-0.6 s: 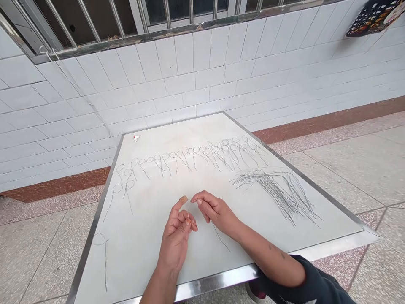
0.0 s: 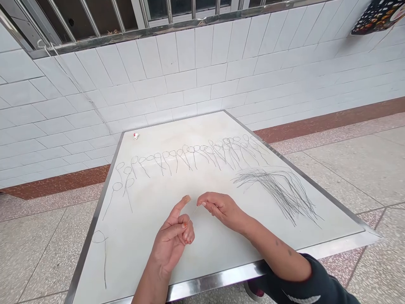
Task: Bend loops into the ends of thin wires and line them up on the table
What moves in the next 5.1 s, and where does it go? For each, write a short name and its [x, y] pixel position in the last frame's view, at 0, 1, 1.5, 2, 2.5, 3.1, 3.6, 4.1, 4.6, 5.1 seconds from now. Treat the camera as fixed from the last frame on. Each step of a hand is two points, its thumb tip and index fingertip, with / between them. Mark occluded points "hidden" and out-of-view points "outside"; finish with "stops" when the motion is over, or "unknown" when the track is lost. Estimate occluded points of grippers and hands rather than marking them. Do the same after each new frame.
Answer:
thin dark wire: [204, 208] [203, 208] [203, 208] [203, 200] [201, 209] [201, 209] [201, 218] [204, 218] [199, 219] [196, 220]
left hand: [187, 224]/[187, 198] [198, 230]/[195, 205] [188, 228]/[186, 205] [177, 209]/[168, 193] [184, 218]/[186, 201] [178, 214]/[176, 197] [182, 218]/[183, 200] [180, 220]/[185, 202] [181, 216]/[182, 199] [175, 213]/[178, 198]
right hand: [204, 202]/[197, 206] [205, 205]/[198, 210] [207, 204]/[198, 210] [207, 199]/[199, 201] [202, 205]/[194, 208] [196, 210]/[192, 206] [191, 215]/[189, 217] [193, 217]/[189, 221] [192, 218]/[190, 223] [190, 220]/[190, 225]

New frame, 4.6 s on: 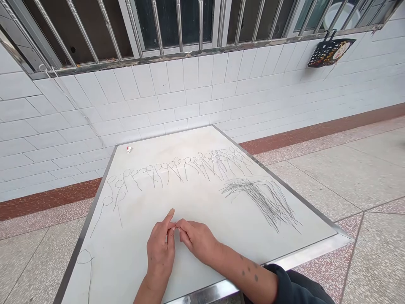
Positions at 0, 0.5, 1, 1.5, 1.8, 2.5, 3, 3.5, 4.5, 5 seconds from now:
thin dark wire: [190, 231] [186, 232] [186, 235] [188, 238] [189, 234] [175, 229] [168, 234] [193, 232] [261, 194] hidden
left hand: [172, 229]/[173, 212] [166, 226]/[169, 211] [162, 225]/[164, 208] [167, 228]/[171, 210] [167, 227]/[170, 210] [148, 222]/[147, 204] [143, 222]/[143, 203] [167, 220]/[165, 204] [163, 214]/[160, 204] [171, 222]/[174, 215]
right hand: [182, 230]/[180, 235] [181, 233]/[181, 238] [183, 232]/[182, 238] [183, 233]/[177, 233] [184, 231]/[177, 232] [190, 237]/[182, 237] [207, 230]/[203, 238] [188, 231]/[186, 228] [244, 189]/[241, 190] [238, 185]/[235, 185]

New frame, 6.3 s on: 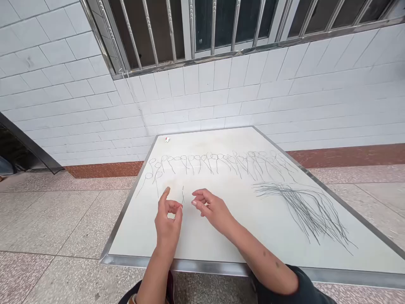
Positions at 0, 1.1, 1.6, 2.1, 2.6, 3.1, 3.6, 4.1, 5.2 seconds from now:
thin dark wire: [183, 203] [208, 211] [221, 210] [229, 203] [230, 204] [226, 210] [223, 203] [228, 196] [226, 211]
left hand: [180, 206]/[168, 189] [200, 202]/[198, 193] [207, 204]/[205, 192] [211, 210]/[208, 193] [204, 208]/[204, 193] [207, 211]/[208, 196] [201, 213]/[200, 195] [191, 211]/[192, 196] [199, 205]/[196, 190]
right hand: [194, 202]/[192, 197] [209, 198]/[203, 194] [213, 194]/[208, 194] [218, 193]/[214, 195] [219, 194]/[214, 197] [215, 202]/[208, 205] [218, 200]/[211, 205] [223, 194]/[217, 197] [217, 201]/[211, 202]

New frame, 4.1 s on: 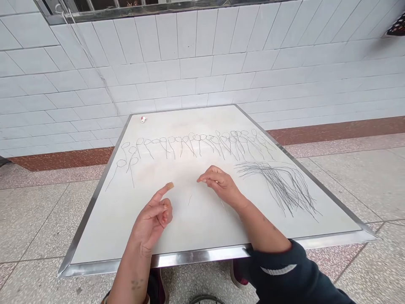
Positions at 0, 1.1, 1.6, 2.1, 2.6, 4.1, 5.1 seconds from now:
thin dark wire: [212, 186] [207, 205] [201, 200] [201, 200] [204, 198] [206, 197] [197, 211]
left hand: [169, 204]/[170, 185] [178, 195]/[175, 178] [176, 193]/[173, 179] [178, 195]/[181, 180] [173, 199]/[186, 188] [167, 196]/[171, 178] [181, 195]/[184, 182]
right hand: [205, 180]/[198, 184] [199, 188]/[192, 189] [192, 190]/[191, 190] [193, 190]/[188, 190] [198, 190]/[190, 193] [198, 186]/[192, 188] [189, 200]/[187, 195]

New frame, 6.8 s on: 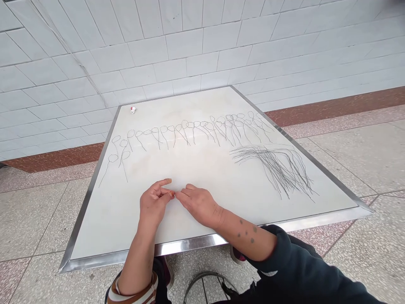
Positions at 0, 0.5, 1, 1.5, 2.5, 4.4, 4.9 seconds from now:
thin dark wire: [190, 203] [189, 201] [188, 199] [177, 194] [276, 169] hidden hidden
thin dark wire: [123, 165] [123, 165] [123, 165] [123, 165] [123, 165] [127, 170] [189, 169]
left hand: [174, 193]/[172, 181] [171, 190]/[168, 180] [167, 189]/[163, 180] [154, 187]/[152, 178] [156, 176]/[151, 168] [126, 175]/[112, 166] [189, 177]/[173, 159]
right hand: [182, 197]/[177, 200] [180, 195]/[180, 199] [182, 195]/[183, 201] [186, 196]/[190, 204] [266, 165]/[261, 171] [201, 187]/[200, 186] [185, 153]/[181, 153]

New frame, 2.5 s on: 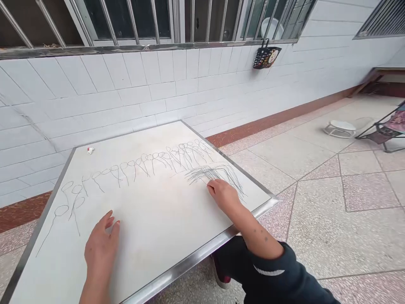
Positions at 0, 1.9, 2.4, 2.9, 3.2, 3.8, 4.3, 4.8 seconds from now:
thin dark wire: [75, 214] [82, 223] [146, 206] [143, 201] [138, 210] [141, 215] [149, 202] [155, 212]
left hand: [116, 220]/[112, 213] [81, 229]/[62, 222] [146, 213]/[132, 198] [148, 213]/[138, 199] [135, 209]/[129, 200] [132, 209]/[122, 200] [125, 213]/[121, 200] [135, 214]/[134, 199]
right hand: [211, 185]/[210, 191] [164, 219]/[164, 218] [141, 191]/[139, 191] [141, 189]/[138, 191] [137, 200]/[137, 201] [139, 203]/[136, 203] [148, 197]/[141, 196] [145, 201]/[140, 205]

